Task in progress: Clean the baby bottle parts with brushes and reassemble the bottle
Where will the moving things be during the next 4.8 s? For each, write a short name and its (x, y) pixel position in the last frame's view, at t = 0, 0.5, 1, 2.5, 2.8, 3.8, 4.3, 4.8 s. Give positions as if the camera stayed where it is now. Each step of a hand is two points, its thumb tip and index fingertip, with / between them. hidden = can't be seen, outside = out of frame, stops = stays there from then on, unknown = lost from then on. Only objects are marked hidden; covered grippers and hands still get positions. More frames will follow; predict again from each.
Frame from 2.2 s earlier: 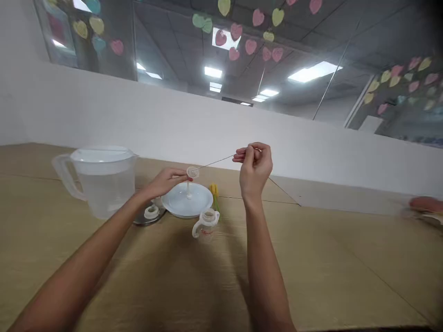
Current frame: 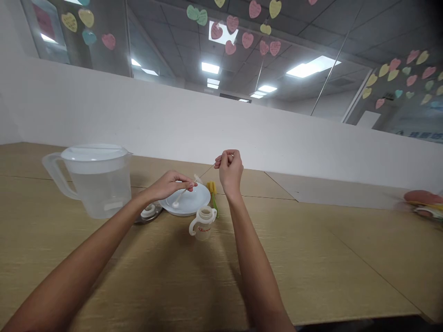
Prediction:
bottle straw with disc and weighted ball: (188, 189) (185, 192) (192, 199) (189, 187) (190, 186) (178, 193) (181, 197) (185, 198)
thin wire straw brush: (208, 170) (205, 175) (206, 177) (216, 167) (220, 167) (232, 171) stops
left hand: (195, 185)/(195, 191) (196, 186)/(195, 192) (201, 190)/(200, 198) (197, 184)/(195, 192) (195, 184)/(193, 193) (185, 189)/(185, 190) (180, 198)/(182, 199) (182, 201)/(185, 202)
right hand: (225, 153)/(225, 155) (216, 160)/(216, 161) (211, 167)/(210, 165) (232, 156)/(232, 157) (242, 155)/(242, 155) (258, 160)/(258, 158) (253, 159)/(252, 158) (249, 161)/(249, 160)

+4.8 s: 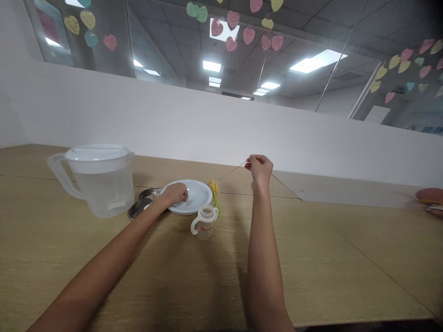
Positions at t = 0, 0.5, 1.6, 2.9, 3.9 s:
bottle straw with disc and weighted ball: (187, 197) (192, 195) (171, 166) (203, 187) (204, 220)
thin wire straw brush: (233, 170) (229, 171) (198, 191) hidden (186, 200)
left hand: (184, 200)/(186, 201) (193, 198)/(192, 202) (176, 160)/(175, 163) (209, 184)/(210, 186) unknown
right hand: (251, 159)/(250, 158) (246, 160)/(245, 160) (216, 183)/(216, 183) (203, 181)/(206, 176) (204, 214)/(206, 202)

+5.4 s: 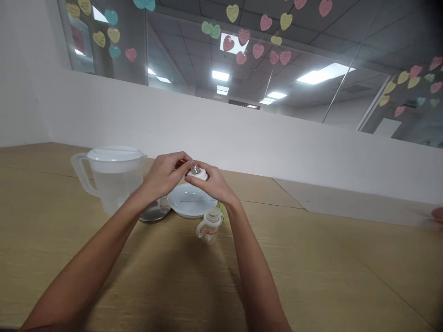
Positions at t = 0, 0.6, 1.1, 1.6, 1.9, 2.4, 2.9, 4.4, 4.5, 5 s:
white screw collar ring: (197, 174) (193, 172) (195, 175) (218, 185) (221, 192) (218, 204) (214, 212) stops
clear silicone nipple: (196, 169) (191, 165) (193, 169) (212, 183) (216, 193) (220, 197) (216, 204) (214, 205) stops
left hand: (195, 162)/(194, 168) (189, 156)/(188, 160) (194, 162)/(193, 165) (205, 177)/(208, 182) (202, 209)/(214, 204) (210, 231)/(218, 210) (209, 230)/(220, 211) (208, 230)/(214, 217) (208, 230)/(214, 217) (210, 231)/(218, 209)
right hand: (186, 178)/(183, 165) (179, 171)/(181, 156) (183, 176)/(182, 168) (212, 193)/(212, 187) (219, 201)/(214, 196) (218, 207)/(212, 202) (215, 215)/(213, 207) (219, 210)/(212, 206) (219, 210)/(212, 206) (210, 206)/(216, 207)

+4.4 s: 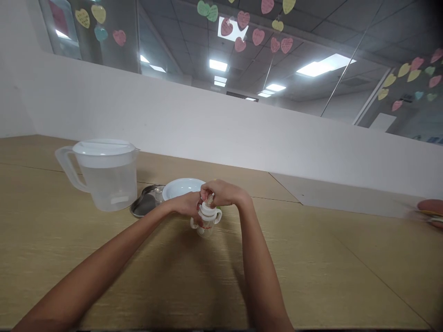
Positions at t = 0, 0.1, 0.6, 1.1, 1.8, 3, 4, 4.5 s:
clear dome bottle cap: (158, 194) (158, 194) (158, 194) (158, 194) (158, 194) hidden (203, 193) (203, 199)
left hand: (204, 225)/(210, 212) (204, 226)/(210, 213) (206, 226)/(215, 205) (204, 227)/(212, 206) (205, 228)/(214, 198) unknown
right hand: (215, 205)/(208, 201) (215, 206)/(208, 202) (206, 202)/(212, 203) (208, 206)/(206, 199) (205, 213)/(208, 203) (198, 207)/(207, 199) (204, 210)/(204, 191) (205, 215)/(205, 200)

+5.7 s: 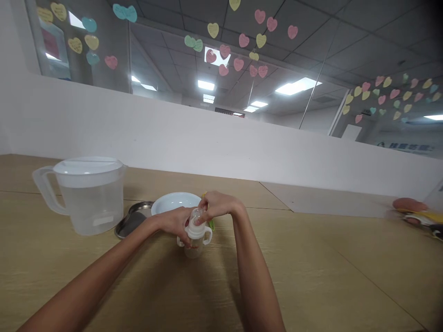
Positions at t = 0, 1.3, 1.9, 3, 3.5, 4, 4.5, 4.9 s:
bottle straw with disc and weighted ball: hidden hidden hidden hidden hidden hidden (191, 193) (181, 197)
white screw collar ring: (196, 230) (196, 230) (196, 230) (194, 232) (194, 230) (199, 209) (204, 180) (214, 176)
clear silicone nipple: (196, 221) (196, 221) (196, 221) (196, 223) (195, 221) (201, 202) (210, 175) (219, 172)
left hand: (192, 246)/(203, 223) (158, 223)/(167, 199) (166, 228)/(175, 203) (191, 250)/(198, 232) (190, 247)/(201, 227) (191, 242)/(206, 216) (195, 191)/(197, 192) (184, 194)/(182, 196)
right hand: (198, 226)/(203, 219) (187, 217)/(189, 214) (191, 206)/(195, 212) (202, 235)/(190, 224) (198, 218)/(195, 221) (207, 199)/(197, 202) (217, 174)/(211, 171) (225, 171)/(220, 168)

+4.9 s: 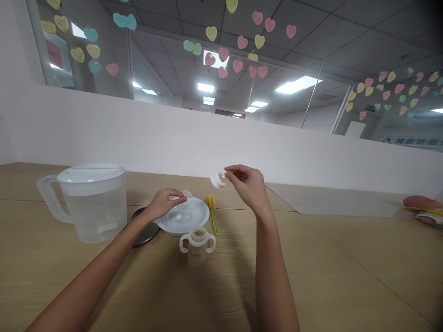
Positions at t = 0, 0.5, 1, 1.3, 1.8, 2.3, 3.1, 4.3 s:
bottle straw with disc and weighted ball: (184, 202) (188, 212) (188, 216) hidden hidden hidden hidden hidden
white screw collar ring: (217, 180) (214, 183) (203, 190) (194, 192) (193, 193) (187, 192) (176, 199) (169, 220)
clear silicone nipple: (223, 176) (218, 179) (207, 186) (198, 188) hidden hidden (182, 198) (191, 219)
left hand: (188, 198)/(186, 200) (188, 212)/(185, 213) (190, 196)/(193, 190) (202, 198)/(203, 178) (202, 198)/(200, 187) (195, 197)/(197, 183) (180, 207)/(186, 192) (169, 227)/(167, 223)
right hand: (229, 174)/(224, 172) (224, 177)/(220, 175) (211, 183)/(207, 181) (201, 183)/(197, 182) (191, 180)/(206, 196) (191, 180)/(193, 196) (181, 189)/(186, 205) (190, 226)/(195, 215)

